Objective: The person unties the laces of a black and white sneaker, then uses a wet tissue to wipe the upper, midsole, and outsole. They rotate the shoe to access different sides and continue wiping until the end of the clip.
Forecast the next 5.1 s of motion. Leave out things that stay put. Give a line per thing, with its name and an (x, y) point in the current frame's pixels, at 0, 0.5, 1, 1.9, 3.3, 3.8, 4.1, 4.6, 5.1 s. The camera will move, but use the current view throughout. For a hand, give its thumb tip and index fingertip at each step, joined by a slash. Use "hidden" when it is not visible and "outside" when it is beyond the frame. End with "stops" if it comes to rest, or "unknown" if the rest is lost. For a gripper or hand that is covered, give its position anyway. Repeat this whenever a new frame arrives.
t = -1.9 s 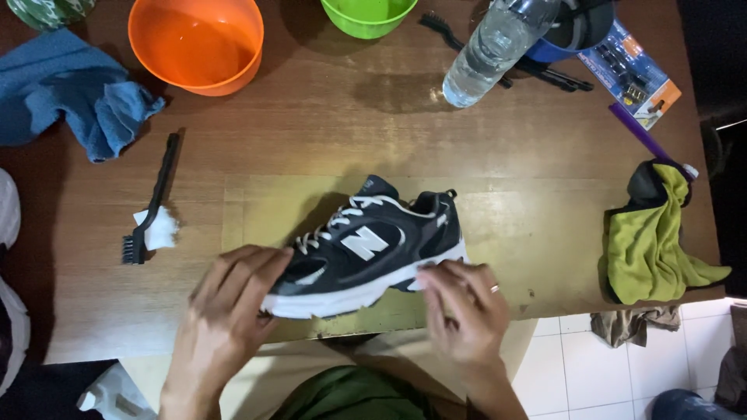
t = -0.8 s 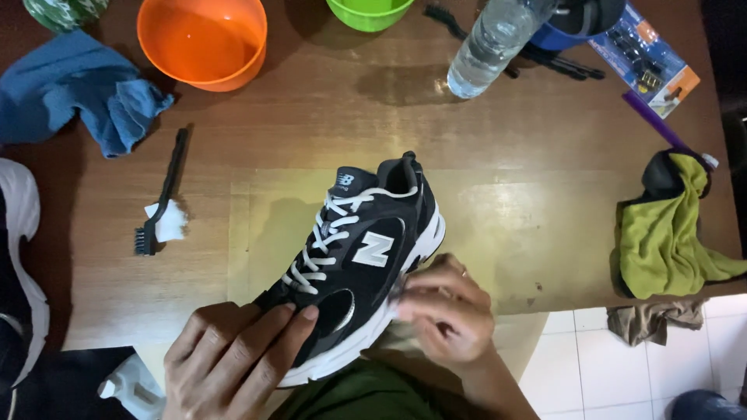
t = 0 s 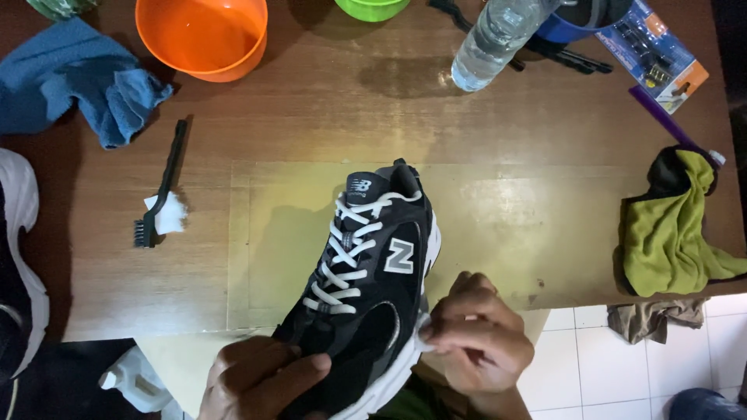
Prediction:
black and white sneaker: (360, 294) (344, 289) (328, 284) (323, 294) (341, 291) (352, 289) (351, 291) (319, 270) (282, 274)
small white wet tissue wad: (424, 334) (411, 321) (396, 282) (372, 327) (388, 379) (379, 408) (383, 411) (433, 334) (408, 296)
left hand: (326, 410)/(328, 361) (305, 363)/(295, 361) (258, 410)/(264, 347) (280, 378)/(275, 359) (343, 412)/(341, 377) (350, 401)/(351, 392) (353, 417)/(351, 410) (344, 360)/(288, 337) (323, 301)/(295, 224)
right hand: (419, 333)/(430, 333) (403, 331)/(415, 326) (402, 283)/(402, 285) (386, 320)/(376, 321) (388, 384)/(381, 379) (389, 398)/outside (395, 396)/outside (432, 326)/(434, 332) (416, 296)/(425, 287)

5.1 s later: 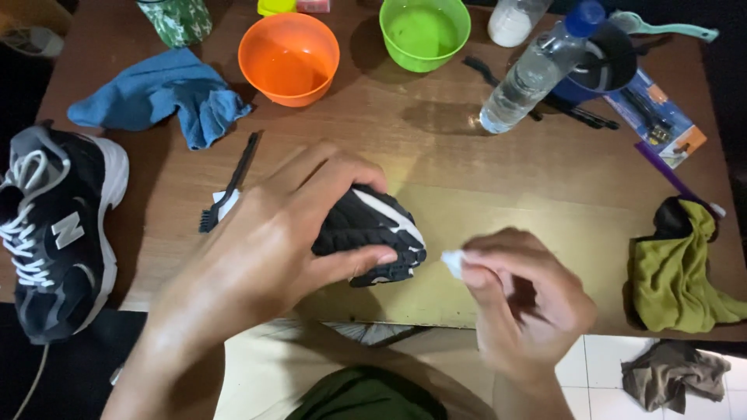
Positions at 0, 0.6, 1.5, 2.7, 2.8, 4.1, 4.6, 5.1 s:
black and white sneaker: (362, 231) (391, 220) (397, 231) (366, 221) (370, 219) (377, 185) (384, 194) (376, 220)
small white wet tissue wad: (453, 262) (432, 210) (487, 229) (441, 244) (430, 246) (410, 250) (431, 258) (463, 268)
left hand: (390, 255)/(377, 195) (416, 246)/(417, 173) (425, 262)/(413, 192) (386, 207)/(365, 167) (389, 203)/(366, 166) (394, 137)/(375, 109) (405, 141)/(379, 113) (368, 216)/(386, 163)
right hand: (459, 263)/(467, 255) (439, 215)/(434, 214) (503, 226)/(498, 228) (443, 250)/(453, 248) (433, 252)/(438, 254) (416, 249)/(414, 250) (440, 262)/(437, 255) (460, 287)/(468, 266)

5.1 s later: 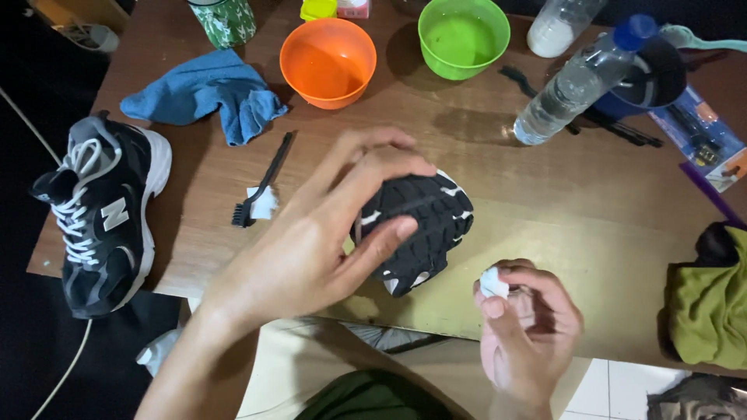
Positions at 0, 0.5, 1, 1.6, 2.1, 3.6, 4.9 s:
black and white sneaker: (416, 228) (410, 227) (416, 236) (401, 236) (407, 225) (369, 194) (380, 180)
small white wet tissue wad: (493, 282) (395, 246) (396, 259) (430, 291) (418, 273) (391, 246) (407, 223)
left hand: (409, 224)/(428, 173) (414, 278)/(433, 181) (429, 288)/(447, 188) (403, 340)/(392, 175) (434, 306)/(397, 169) (381, 252)/(328, 135) (410, 167)/(346, 91)
right hand: (489, 301)/(498, 281) (424, 253)/(404, 246) (400, 272)/(405, 262) (442, 297)/(441, 286) (409, 272)/(417, 267) (398, 248)/(394, 245) (409, 230)/(408, 229)

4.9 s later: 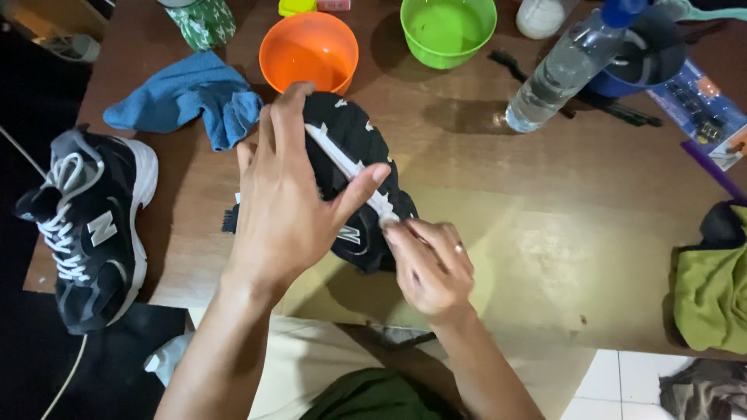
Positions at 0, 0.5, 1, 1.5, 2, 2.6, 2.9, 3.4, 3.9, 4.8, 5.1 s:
black and white sneaker: (354, 181) (354, 177) (362, 174) (308, 210) (296, 219) (308, 210) (316, 206) (311, 217) (323, 193) (327, 201) (319, 204)
small white wet tissue wad: (389, 222) (426, 236) (416, 233) (404, 262) (393, 287) (412, 266) (408, 265) (401, 286) (415, 252) (410, 264) (410, 268)
left hand: (384, 165)/(311, 89) (377, 151)/(306, 80) (400, 160)/(322, 82) (252, 230)/(222, 148) (227, 232)/(202, 158) (252, 219)/(215, 150) (257, 214)/(225, 147) (249, 223)/(217, 155) (279, 196)/(247, 125) (287, 213)/(254, 132) (271, 215)/(237, 141)
right hand: (391, 229)/(389, 228) (432, 245)/(432, 240) (436, 237)/(420, 246) (411, 270)/(408, 263) (408, 293)/(397, 291) (428, 273)/(420, 268) (415, 271)/(415, 267) (414, 291)/(403, 291) (431, 257)/(424, 257) (424, 269)/(418, 265) (421, 272)/(415, 272)

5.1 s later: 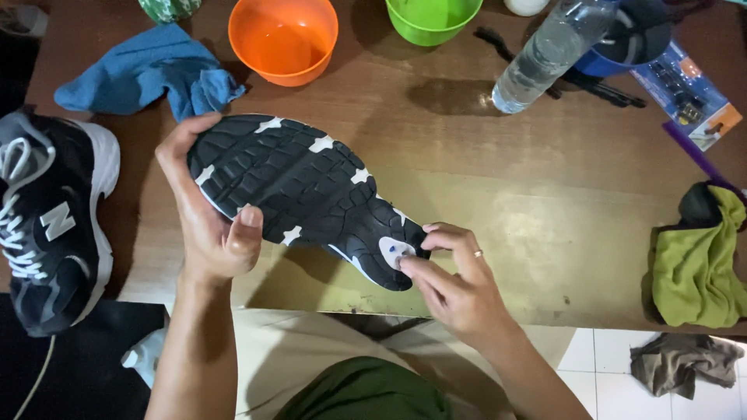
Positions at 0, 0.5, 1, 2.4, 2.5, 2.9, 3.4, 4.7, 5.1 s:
black and white sneaker: (303, 195) (296, 187) (285, 204) (281, 197) (276, 199) (288, 168) (289, 171) (290, 172) (301, 164)
small white wet tissue wad: (400, 259) (403, 253) (404, 262) (402, 250) (402, 257) (416, 215) (405, 211) (414, 222) (400, 207)
left hand: (250, 207)/(209, 125) (231, 189)/(194, 123) (203, 216)/(173, 155) (189, 193)/(158, 153) (181, 215)/(155, 151) (198, 148)/(171, 118) (190, 142)/(172, 119) (201, 151)/(165, 122) (238, 154)/(188, 111)
right hand: (411, 262)/(405, 263) (412, 259)/(408, 255) (409, 268)/(406, 260) (411, 258)/(407, 252) (405, 263)/(405, 259) (423, 228)/(423, 218) (409, 217)/(406, 215) (420, 228)/(418, 227) (399, 213)/(402, 208)

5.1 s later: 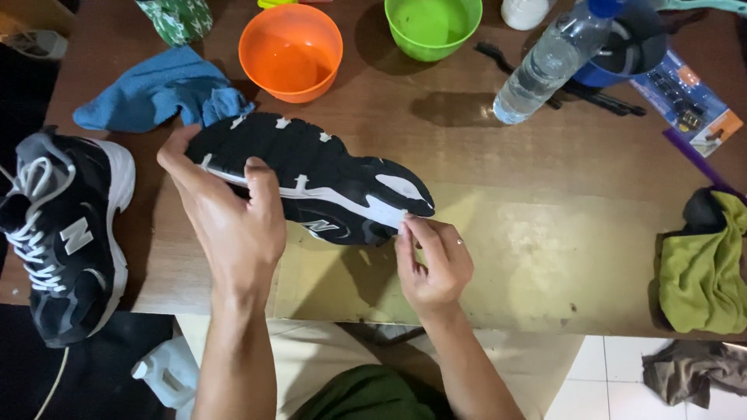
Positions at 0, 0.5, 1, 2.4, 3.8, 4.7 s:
black and white sneaker: (309, 178) (326, 174) (332, 177) (303, 256) (363, 243) (404, 247)
small white wet tissue wad: (405, 218) (423, 227) (399, 216) (417, 218) (403, 285) (426, 343)
left hand: (250, 171)/(204, 132) (275, 160)/(228, 114) (307, 181)/(254, 119) (244, 302)/(222, 281) (309, 300)/(296, 277) (367, 344)/(369, 280)
right hand: (404, 224)/(408, 219) (425, 226)/(429, 226) (406, 218)/(403, 221) (423, 215)/(417, 215) (412, 283)/(408, 283) (424, 376)/(429, 341)

